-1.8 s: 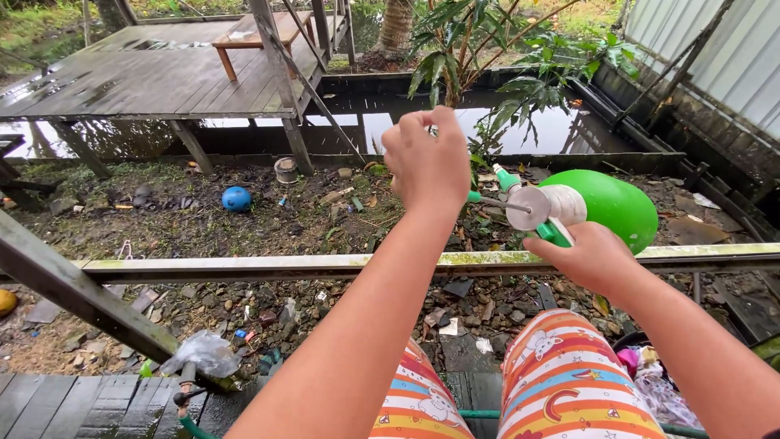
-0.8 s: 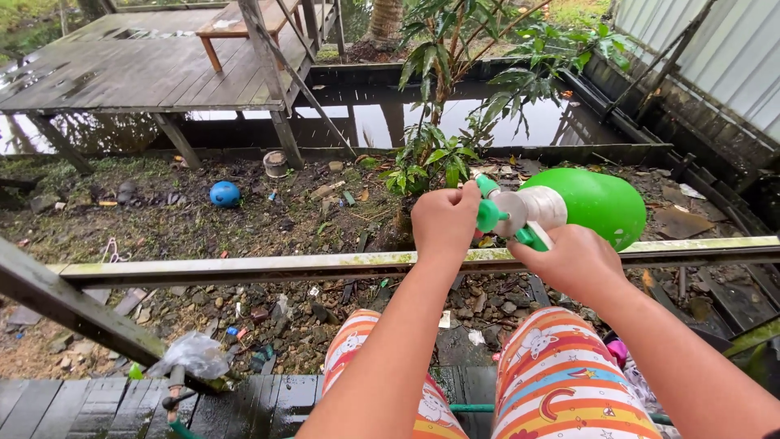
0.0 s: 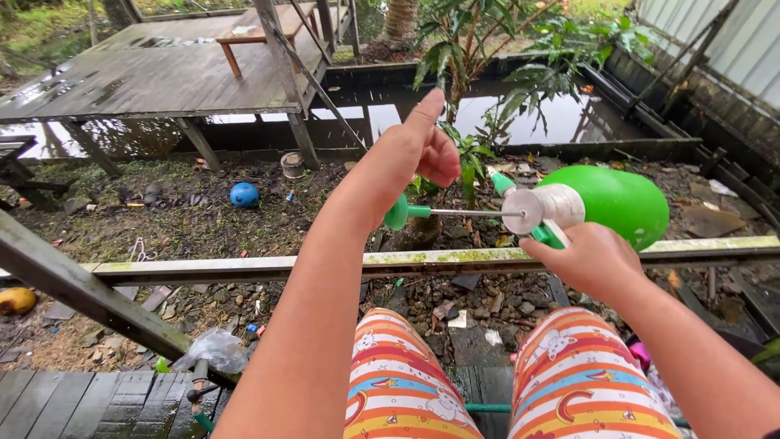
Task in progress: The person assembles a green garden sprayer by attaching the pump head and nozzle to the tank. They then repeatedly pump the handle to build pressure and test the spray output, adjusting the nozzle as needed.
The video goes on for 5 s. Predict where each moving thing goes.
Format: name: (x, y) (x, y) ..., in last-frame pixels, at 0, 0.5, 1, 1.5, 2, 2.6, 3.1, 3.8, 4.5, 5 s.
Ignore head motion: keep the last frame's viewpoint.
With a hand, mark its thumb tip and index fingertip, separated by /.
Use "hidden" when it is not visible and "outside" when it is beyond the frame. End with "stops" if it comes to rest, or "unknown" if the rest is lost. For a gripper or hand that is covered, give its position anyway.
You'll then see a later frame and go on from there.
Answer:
green pump garden sprayer: (585, 205) (591, 206) (592, 204) (604, 191) (604, 193) (600, 197) (616, 192) (622, 182) stops
left hand: (439, 91)/(454, 170) (477, 97)/(453, 67) (554, 132)/(525, 104) (538, 123)/(537, 147) (508, 150)/(514, 190) (436, 76)/(429, 136) (547, 47)/(512, 54) (546, 158)/(535, 164) (535, 159)/(522, 157) (545, 154)/(527, 151)
right hand: (522, 243)/(567, 270) (529, 245)/(574, 267) (527, 247)/(562, 268) (547, 219)/(572, 241) (570, 225)/(597, 247) (537, 231)/(587, 255) (553, 223)/(585, 251) (558, 201)/(580, 229) (555, 196)/(576, 236) (557, 194)/(577, 237)

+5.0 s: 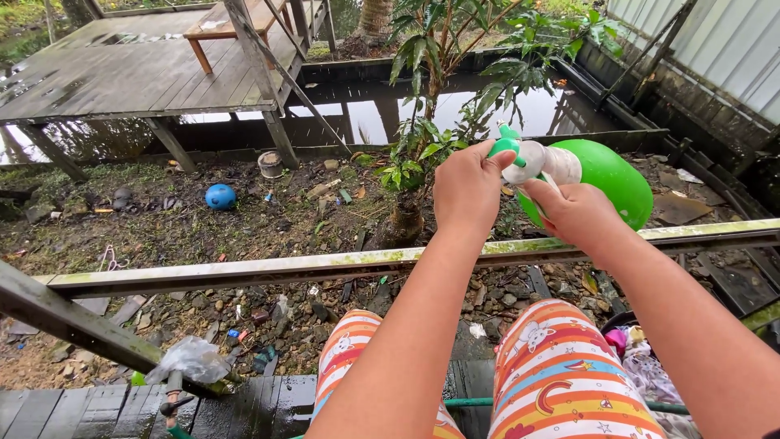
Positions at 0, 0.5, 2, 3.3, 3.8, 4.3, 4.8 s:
left hand: (512, 147)/(495, 144) (511, 138)/(499, 136) (512, 145)/(495, 144) (518, 156)/(500, 152) (513, 151)/(499, 152) (525, 144)/(511, 144) (517, 142)/(499, 150)

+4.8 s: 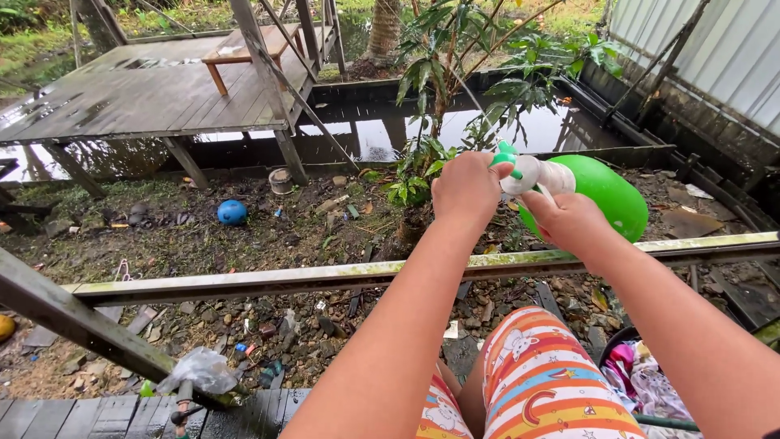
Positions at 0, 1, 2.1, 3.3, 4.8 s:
green pump garden sprayer: (578, 183) (593, 176) stops
left hand: (507, 160)/(492, 167) (533, 145)/(530, 154) (528, 158)/(535, 167) (543, 143)/(531, 131) (541, 143)/(528, 130)
right hand: (525, 198)/(542, 237) (547, 181)/(557, 222) (560, 178)/(575, 229) (552, 183)/(565, 227) (546, 184)/(564, 225)

